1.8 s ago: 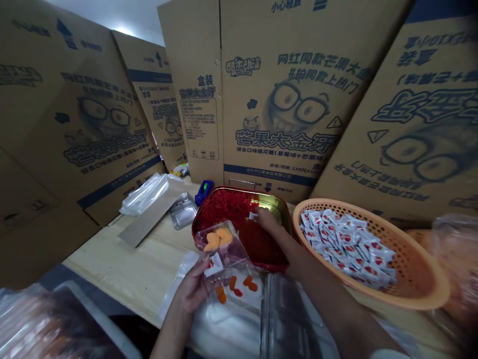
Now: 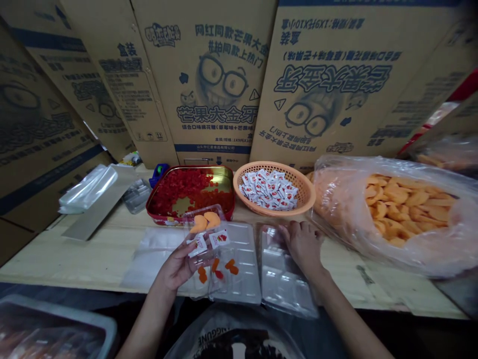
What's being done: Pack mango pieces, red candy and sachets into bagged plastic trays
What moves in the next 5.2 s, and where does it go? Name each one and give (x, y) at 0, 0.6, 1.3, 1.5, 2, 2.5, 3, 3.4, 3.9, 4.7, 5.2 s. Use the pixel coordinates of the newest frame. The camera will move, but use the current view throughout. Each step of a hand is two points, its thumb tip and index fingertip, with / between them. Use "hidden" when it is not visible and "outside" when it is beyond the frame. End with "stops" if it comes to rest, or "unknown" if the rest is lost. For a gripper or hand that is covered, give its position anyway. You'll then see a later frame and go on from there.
clear plastic compartment tray: (213, 249) (233, 260) (226, 256) (248, 249) (265, 252) (273, 255) (266, 249) (257, 210) (234, 185) (230, 186) (221, 210)
clear plastic tray lid: (287, 269) (234, 266) (224, 259) (245, 250) (264, 253) (273, 257) (266, 250) (256, 211) (233, 186) (229, 186) (220, 211)
clear plastic bag: (155, 259) (155, 259) (155, 259) (155, 259) (155, 259) (174, 267) (173, 261) (174, 268) (179, 267) (188, 272) (186, 291)
white and red sachet: (220, 238) (242, 246) (236, 244) (256, 234) (274, 235) (284, 240) (277, 233) (270, 209) (239, 192) (235, 197) (237, 211)
left hand: (198, 244)/(198, 229) (198, 232)/(221, 233) (208, 241)/(217, 226) (195, 231)/(200, 224) (188, 244)/(192, 241) (183, 241)/(185, 241) (179, 231)/(169, 219) (182, 238)/(181, 237) (189, 246)/(183, 232) (191, 247)/(185, 234) (186, 245)/(183, 233)
right hand: (281, 227)/(290, 229) (215, 206)/(224, 213) (231, 230)/(226, 229) (249, 225)/(246, 218) (270, 225)/(265, 219) (279, 230)/(275, 220) (273, 223)/(270, 215) (271, 197)/(268, 192) (248, 183)/(250, 178) (245, 184)/(246, 182) (238, 198)/(239, 192)

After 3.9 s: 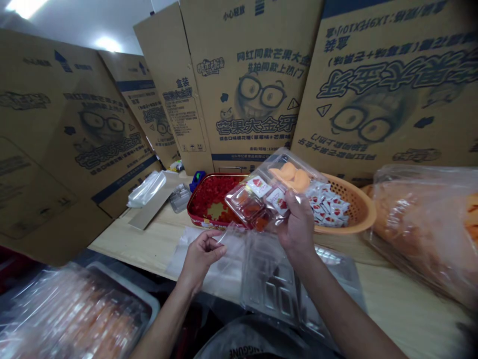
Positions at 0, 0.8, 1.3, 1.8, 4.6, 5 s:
clear plastic compartment tray: (273, 193) (269, 193) (259, 216) (239, 237) hidden hidden
clear plastic tray lid: (273, 193) (269, 193) (259, 216) (239, 237) hidden hidden
clear plastic bag: (228, 257) (239, 262) (237, 277) (210, 295) hidden hidden
white and red sachet: (279, 200) (274, 205) (275, 219) (252, 233) hidden hidden
left hand: (227, 247)/(220, 234) (230, 248)/(222, 235) (225, 244)/(221, 234) (218, 232)/(217, 233) unknown
right hand: (288, 191)/(291, 187) (286, 193)/(286, 191) (277, 206)/(278, 200) (256, 217)/(258, 196) (328, 248)/(322, 250) (346, 249)/(336, 242)

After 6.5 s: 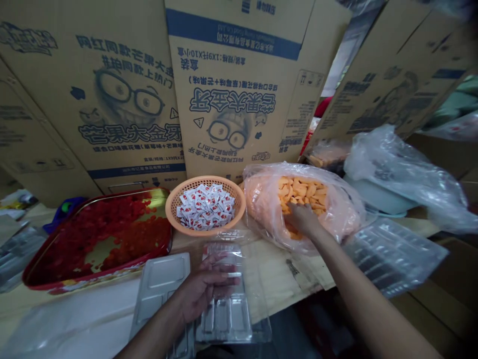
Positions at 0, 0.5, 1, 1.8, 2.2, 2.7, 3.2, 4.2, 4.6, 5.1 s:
clear plastic compartment tray: (235, 285) (235, 287) (229, 288) (209, 302) (211, 289) (209, 293) (204, 295) (148, 271) (144, 265) (122, 271)
orange mango pieces: hidden (302, 205) (216, 237) (191, 262) (204, 239) (199, 248) (190, 251) (135, 244) (131, 238) (113, 242)
white and red sachet: hidden hidden hidden hidden hidden hidden hidden hidden (184, 206) (111, 269)
white and red sachet: hidden hidden hidden hidden hidden hidden hidden hidden (186, 204) (152, 232)
left hand: (228, 277)/(227, 257) (231, 276)/(230, 257) (205, 257)/(216, 252) (203, 275)/(200, 263) (201, 281)/(196, 261) (201, 287)/(202, 265) (194, 280)/(196, 258) (128, 283)/(134, 256) (122, 278)/(131, 249) (102, 293)/(116, 250)
right hand: (286, 214)/(286, 209) (301, 206)/(301, 207) (221, 230)/(222, 231) (193, 263)/(192, 260) (213, 235)/(217, 227) (195, 276)/(189, 277) (197, 247)/(200, 247) (203, 230)/(199, 229) (176, 210)/(182, 208) (120, 239)/(116, 242)

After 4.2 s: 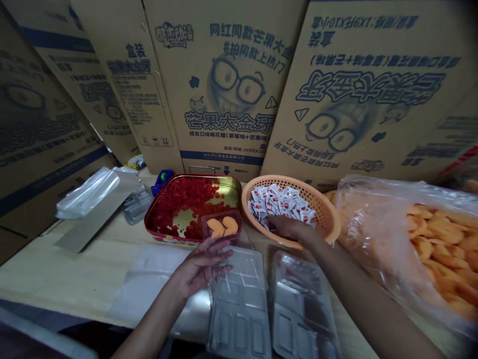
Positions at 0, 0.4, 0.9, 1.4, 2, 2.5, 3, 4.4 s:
clear plastic compartment tray: (233, 257) (230, 250) (217, 249) (190, 251) (170, 242) stops
orange mango pieces: (223, 226) (219, 220) (210, 220) (181, 224) (157, 221) (157, 220) (157, 219) (154, 222)
white and red sachet: hidden (271, 204) (207, 243) (178, 248) (156, 242) stops
white and red sachet: hidden (274, 203) (238, 221) (200, 240) (176, 230) (176, 228) (176, 228) (173, 229)
red-orange candy pieces: hidden hidden hidden hidden hidden (181, 234) (182, 240) (174, 249)
left hand: (218, 261)/(220, 238) (213, 254)/(217, 230) (203, 262)/(210, 227) (173, 269)/(181, 233) (155, 257)/(160, 228) stops
right hand: (276, 233)/(270, 230) (263, 207)/(266, 205) (217, 220)/(212, 221) (214, 220)/(208, 216) (226, 236)/(220, 238) (184, 235)/(184, 235) unknown

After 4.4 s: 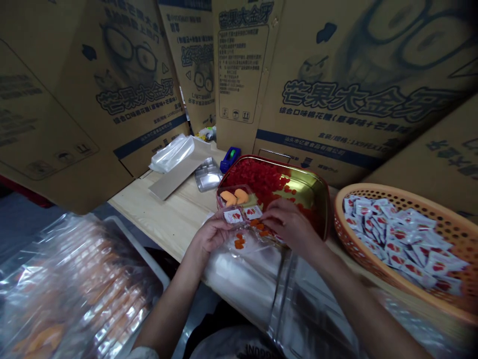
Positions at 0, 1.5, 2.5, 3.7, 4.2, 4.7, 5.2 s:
clear plastic compartment tray: (246, 223) (232, 218) (234, 223) (245, 236) (251, 240) (242, 226) (227, 198)
orange mango pieces: (235, 197) (221, 195) (225, 197) (237, 208) (246, 210) (241, 200) (224, 182)
white and red sachet: (233, 215) (220, 214) (222, 217) (232, 228) (239, 231) (233, 218) (220, 196)
white and red sachet: (252, 211) (237, 208) (240, 213) (253, 225) (260, 229) (253, 217) (235, 194)
red-orange candy pieces: (252, 232) (238, 232) (239, 236) (249, 250) (255, 255) (244, 240) (230, 210)
left hand: (233, 228)/(237, 205) (219, 226)/(221, 204) (220, 229)/(222, 205) (230, 243)/(233, 219) (236, 244)/(240, 222) (231, 221)/(222, 206) (217, 196)/(206, 187)
right hand: (268, 218)/(261, 221) (255, 190)/(252, 190) (296, 224)/(293, 227) (318, 262)/(315, 256) (343, 267)/(334, 262) (331, 253)/(326, 256) (327, 256)/(321, 257)

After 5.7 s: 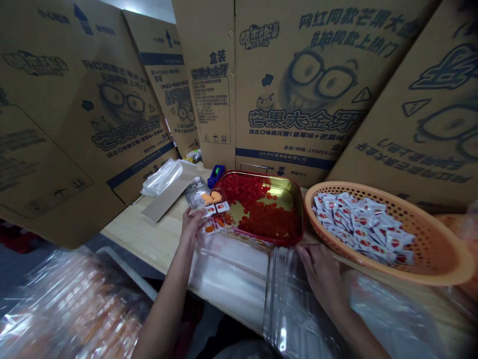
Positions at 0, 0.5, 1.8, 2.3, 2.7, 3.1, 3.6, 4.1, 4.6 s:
clear plastic tray lid: (300, 304) (309, 311) (325, 327) (325, 328) (332, 336) (339, 341) (312, 320) (333, 308) (258, 247)
left hand: (203, 210)/(189, 205) (300, 279)/(295, 273) (304, 275)/(300, 273) (300, 274)/(301, 274) (307, 281)/(306, 278) (319, 295)/(309, 278) (298, 280)/(277, 249) (306, 284)/(294, 251) (247, 231)/(242, 214)
right hand: (300, 247)/(299, 252) (314, 249)/(310, 256) (321, 249)/(319, 261) (322, 250)/(320, 263) (324, 251)/(319, 261) (327, 252)/(319, 260) (336, 247)/(331, 258) (359, 239)/(350, 252) (251, 189)/(257, 198)

